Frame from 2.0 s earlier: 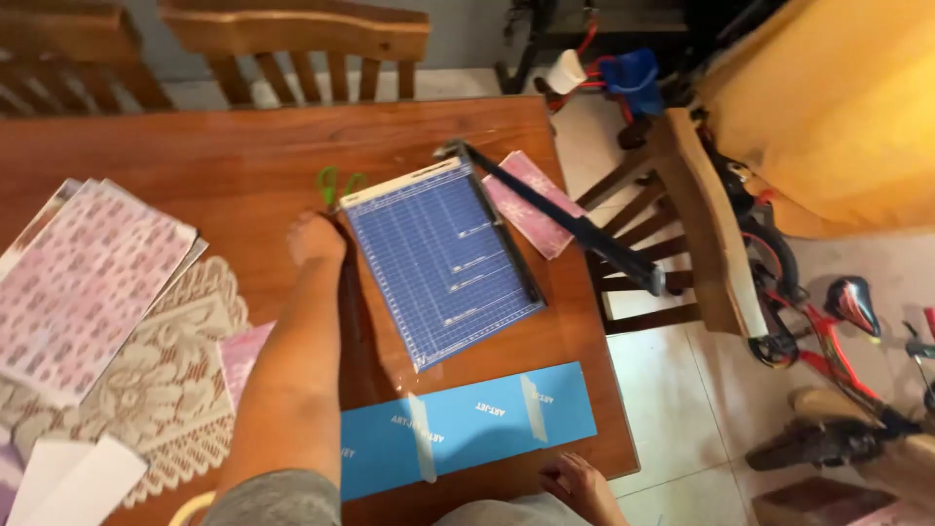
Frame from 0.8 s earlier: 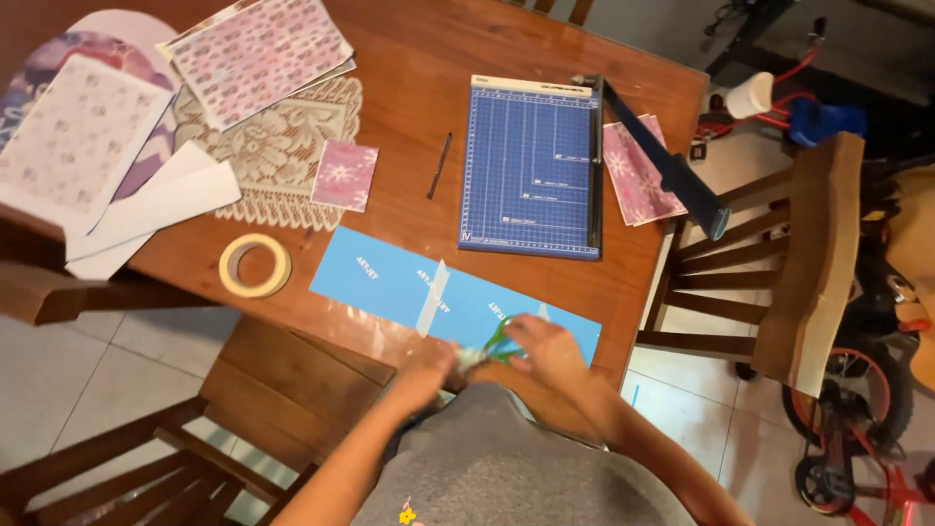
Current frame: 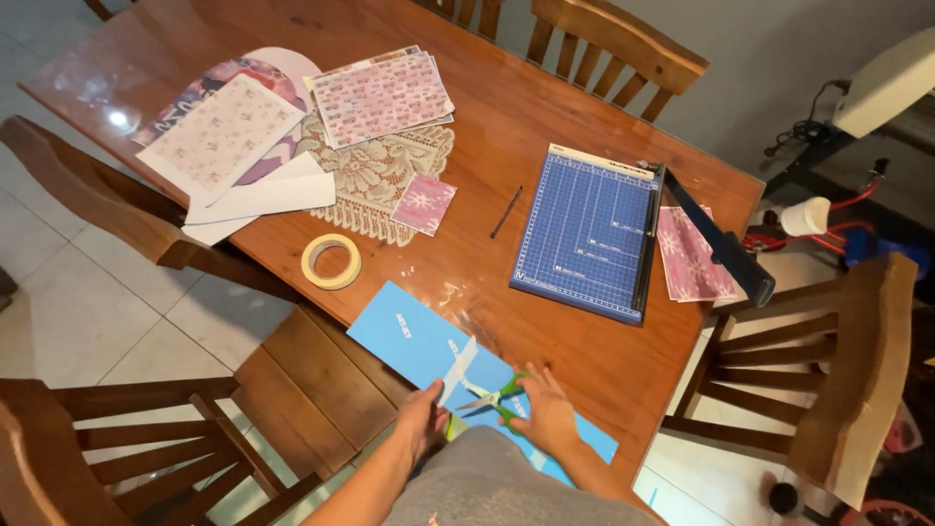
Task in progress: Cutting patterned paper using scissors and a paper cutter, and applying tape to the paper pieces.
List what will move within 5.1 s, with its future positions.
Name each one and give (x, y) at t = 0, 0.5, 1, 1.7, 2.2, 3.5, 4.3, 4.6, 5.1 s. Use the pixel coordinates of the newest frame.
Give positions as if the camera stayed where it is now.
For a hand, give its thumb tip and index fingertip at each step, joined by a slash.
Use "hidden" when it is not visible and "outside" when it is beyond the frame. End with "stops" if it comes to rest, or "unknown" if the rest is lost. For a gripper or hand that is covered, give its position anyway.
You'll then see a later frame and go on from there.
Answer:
green-handled scissors: (492, 399) (589, 347) (613, 365) (624, 439) (630, 450) (719, 327) (706, 313) (619, 339) (644, 338)
long pink snowflake paper strip with taped blue back: (476, 380) (498, 341) (529, 312) (540, 379) (537, 387) (556, 341) (573, 230) (582, 215) (563, 343)
left hand: (439, 378)/(428, 398) (462, 317)/(454, 301) (469, 321)/(467, 262) (465, 365)/(448, 332) (469, 380)/(451, 343) (518, 352)/(500, 330) (616, 371)/(593, 287) (538, 266)/(515, 237) (470, 297)/(491, 281)
right hand: (499, 421)/(514, 388) (565, 366)/(568, 351) (600, 419)/(604, 411) (597, 448)/(595, 435) (587, 431)/(581, 424) (631, 359)/(651, 332) (628, 299)/(639, 278) (559, 351)/(542, 373) (624, 372)/(607, 367)

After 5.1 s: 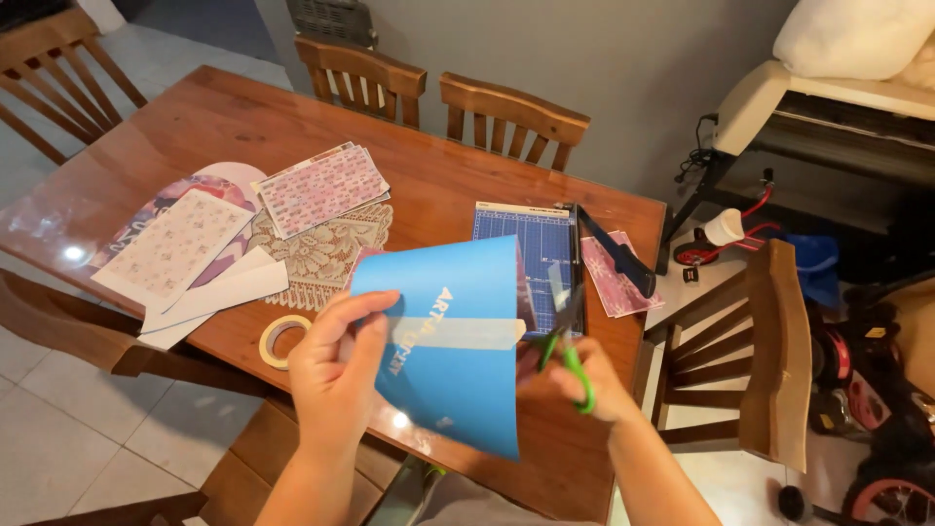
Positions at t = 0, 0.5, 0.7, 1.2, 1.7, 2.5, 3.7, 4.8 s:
green-handled scissors: (560, 339) (528, 390) (529, 393) (540, 400) (535, 391) (534, 372) (699, 462) (576, 420)
long pink snowflake paper strip with taped blue back: (453, 336) (446, 354) (448, 354) (453, 361) (454, 362) (451, 359) (474, 427) (470, 414)
left hand: (378, 317)/(393, 301) (399, 356)/(389, 330) (399, 362)/(387, 339) (404, 375)/(390, 357) (404, 378)/(386, 361) (403, 375)/(385, 357) (459, 489)/(479, 464) (510, 398)/(516, 399)
right hand: (546, 371)/(537, 373) (513, 415)/(537, 415) (516, 425)/(541, 423) (533, 433)/(548, 425) (520, 411)/(550, 424) (511, 400)/(551, 433) (695, 476)/(656, 451) (594, 449)/(603, 402)

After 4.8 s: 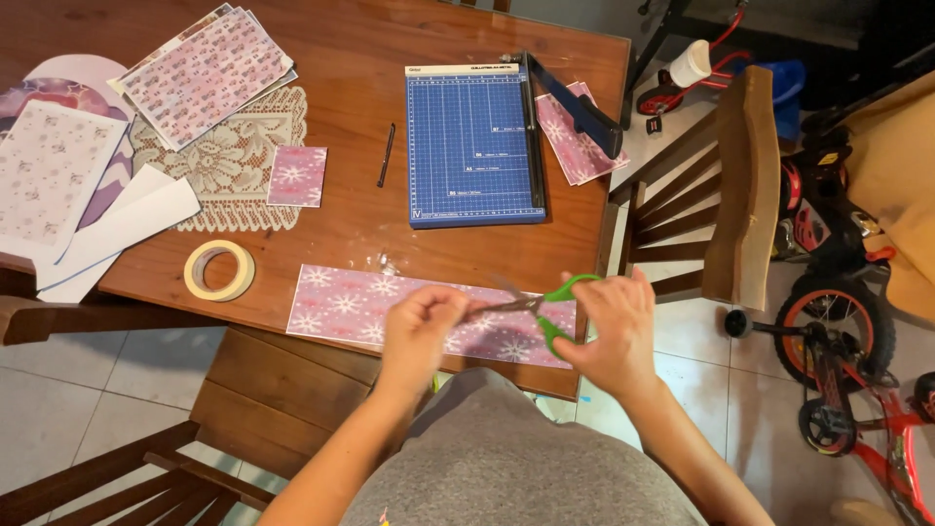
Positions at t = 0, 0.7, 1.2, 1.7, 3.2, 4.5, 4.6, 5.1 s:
green-handled scissors: (536, 305) (556, 266) (543, 257) (541, 254) (543, 254) (538, 248) (538, 248) hidden
long pink snowflake paper strip with taped blue back: (435, 317) (435, 317) (435, 317) (435, 317) (435, 317) (443, 300) (410, 264) outside
left hand: (462, 298)/(469, 297) (373, 345)/(378, 347) (374, 369)/(370, 370) (363, 372)/(357, 385) (332, 416)/(331, 424) (299, 298)/(293, 289) (252, 279)/(248, 274) (5, 187)/outside
right hand: (557, 330)/(563, 283) (563, 290)/(583, 286) (558, 276)/(570, 264) (557, 273)/(568, 264) (566, 261)/(567, 246) (571, 314)/(586, 309) (566, 291)/(584, 287) (293, 82)/(295, 65)

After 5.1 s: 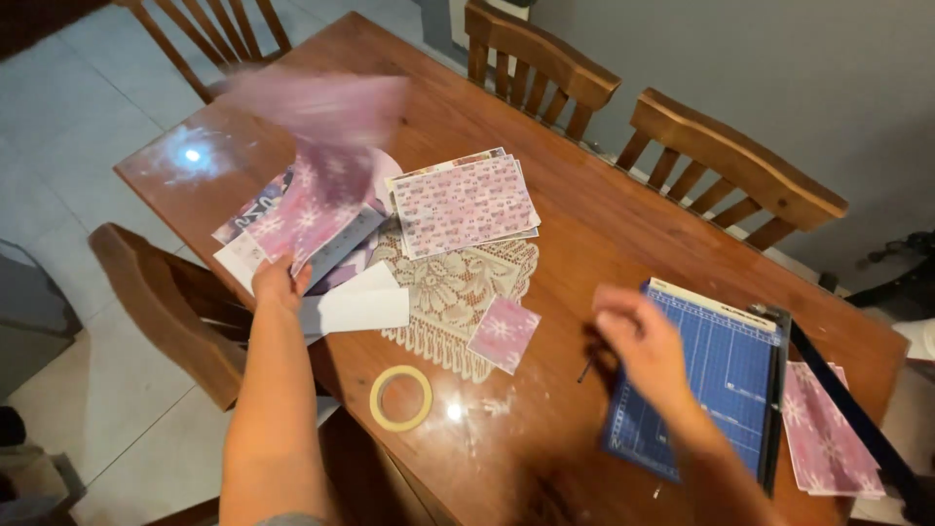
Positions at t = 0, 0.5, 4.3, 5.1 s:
long pink snowflake paper strip with taped blue back: (333, 161) (322, 185) hidden hidden
pink snowflake paper rectangle: hidden hidden (858, 445) outside
right hand: (597, 316)/(602, 297) (617, 453)/(608, 448) outside outside

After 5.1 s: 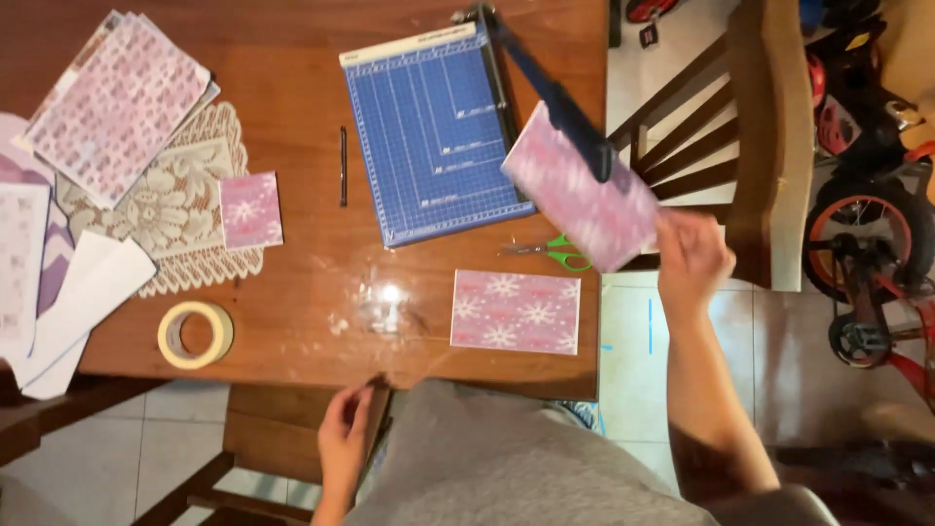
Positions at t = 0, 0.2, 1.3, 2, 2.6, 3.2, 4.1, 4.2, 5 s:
pink snowflake paper rectangle: (516, 311) (516, 311) (507, 312) (513, 317) (523, 325) (461, 270) (481, 173) (484, 165) (465, 120)
pink snowflake paper rectangle: (584, 190) (491, 319) (386, 312) (385, 314) (371, 309) (351, 298) stops
left hand: (367, 398)/(365, 388) (430, 361)/(395, 327) (349, 323)/(346, 322) (349, 323)/(347, 324) (332, 319)/(325, 320) (417, 283)/(387, 259) (496, 212)/(495, 171) (503, 243)/(509, 177) (484, 196)/(485, 157)
right hand: (654, 218)/(660, 225) (562, 309)/(569, 302) (489, 325)/(489, 298) (493, 326)/(490, 300) (529, 314)/(544, 281) (488, 275)/(492, 273) (533, 213)/(533, 225) (533, 208)/(533, 222) (512, 123)/(517, 128)

